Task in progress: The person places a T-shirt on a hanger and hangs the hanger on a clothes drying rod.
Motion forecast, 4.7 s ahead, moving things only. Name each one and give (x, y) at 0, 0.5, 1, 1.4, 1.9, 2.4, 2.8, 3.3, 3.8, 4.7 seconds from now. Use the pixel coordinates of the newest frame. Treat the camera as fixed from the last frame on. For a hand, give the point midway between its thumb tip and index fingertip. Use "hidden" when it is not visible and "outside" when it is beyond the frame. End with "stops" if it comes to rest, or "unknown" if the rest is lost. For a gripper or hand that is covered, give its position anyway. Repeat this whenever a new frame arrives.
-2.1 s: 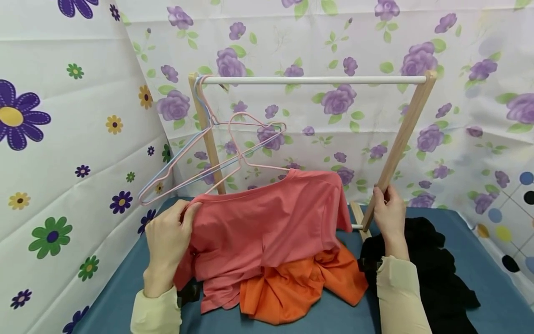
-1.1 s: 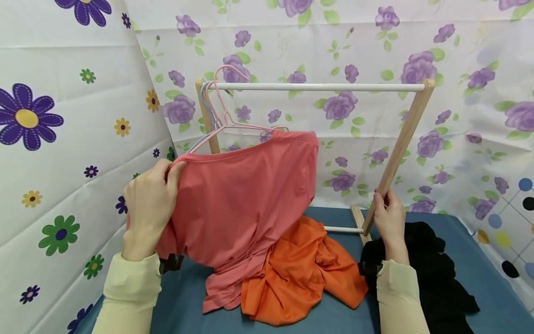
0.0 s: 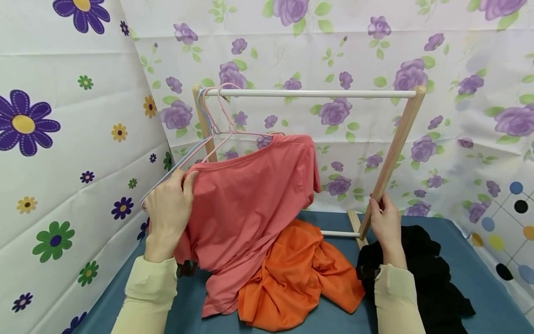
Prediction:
coral pink T-shirt: (244, 209) (240, 208) (233, 212) stops
pink wire hanger: (213, 140) (213, 140) (213, 139) (215, 138) (219, 138) (218, 138) (217, 137) (216, 137) (207, 131) (175, 152)
left hand: (191, 178) (190, 178) (177, 170) (177, 172) (181, 177) (183, 182) (182, 182) (178, 168) (169, 166) (141, 200)

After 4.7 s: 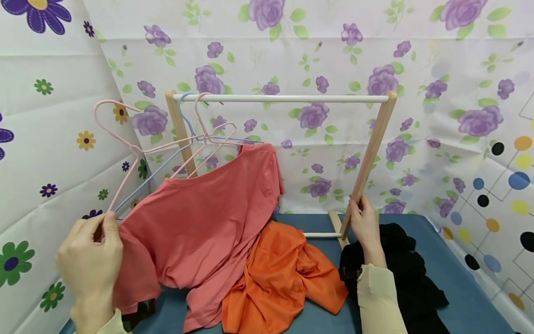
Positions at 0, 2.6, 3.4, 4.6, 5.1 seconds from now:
pink wire hanger: (145, 161) hidden (157, 191) (192, 195) (222, 201)
right hand: (346, 195) (291, 254) (293, 245) (320, 211) (334, 206)

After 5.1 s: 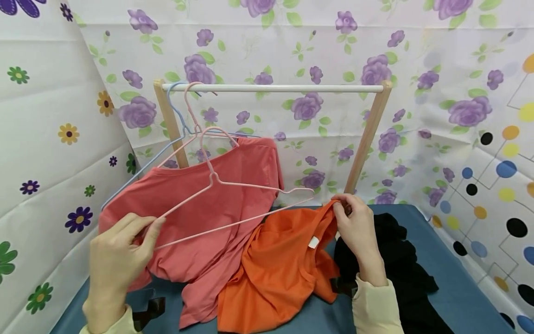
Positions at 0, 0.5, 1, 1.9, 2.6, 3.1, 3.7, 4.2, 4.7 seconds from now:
pink wire hanger: (216, 196) (232, 201) (242, 203) (259, 202) (251, 197) (248, 197) stops
left hand: (162, 221) (177, 224) (185, 225) (198, 226) (198, 219) stops
right hand: (329, 199) (336, 199) (343, 200) (334, 193) (337, 195) (336, 196) (331, 206) (319, 212) (320, 211)

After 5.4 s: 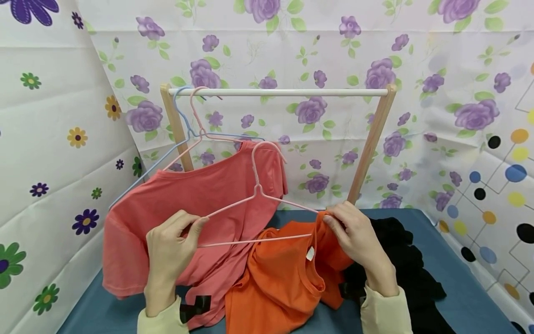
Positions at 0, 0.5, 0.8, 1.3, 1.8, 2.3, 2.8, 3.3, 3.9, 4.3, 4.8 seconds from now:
pink wire hanger: (259, 206) (263, 207) (265, 208) (268, 209) (272, 210) (278, 211) (285, 214) (286, 214) (285, 213) (288, 213) (297, 215)
left hand: (205, 221) (210, 221) (212, 222) (215, 223) (218, 223) (224, 224) (228, 225) (229, 225) (230, 225) (234, 225) (241, 226)
right hand: (318, 218) (317, 216) (315, 216) (314, 216) (313, 215) (312, 217) (309, 219) (308, 216) (306, 214) stops

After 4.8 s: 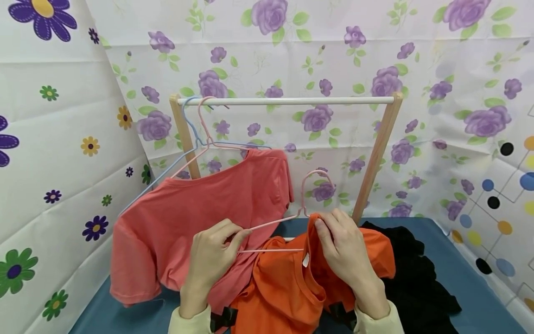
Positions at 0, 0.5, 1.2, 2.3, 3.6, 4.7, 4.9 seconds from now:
pink wire hanger: (303, 222) (308, 224) (322, 226) (336, 223) (349, 223) stops
orange T-shirt: (300, 280) (301, 281) (303, 282) (316, 275) (303, 268) stops
left hand: (247, 233) (252, 236) (277, 240) (306, 303) (246, 257) (240, 249) (247, 247)
right hand: (310, 220) (307, 222) (314, 227) (331, 222) (345, 219) (344, 225) (343, 227)

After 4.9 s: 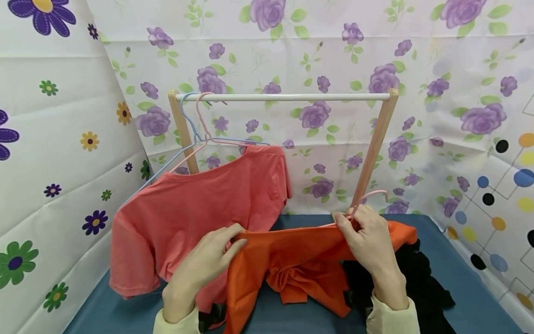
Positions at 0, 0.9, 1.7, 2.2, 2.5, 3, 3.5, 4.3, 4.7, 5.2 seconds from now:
pink wire hanger: (346, 220) (346, 217) (335, 218) (318, 222) (313, 223) (306, 225) (298, 222) (288, 217) (291, 214) (286, 208)
orange T-shirt: (300, 260) (307, 258) (307, 261) (302, 262) (299, 262) (296, 263) (296, 261) (294, 260) (293, 258) (290, 256)
left hand: (245, 242) (258, 234) (267, 240) (272, 241) (272, 240) (275, 240) (270, 236) (258, 229) (251, 226) (240, 223)
right hand: (339, 223) (337, 218) (325, 219) (307, 225) (303, 226) (295, 228) (304, 215) (318, 224) (319, 223) (324, 222)

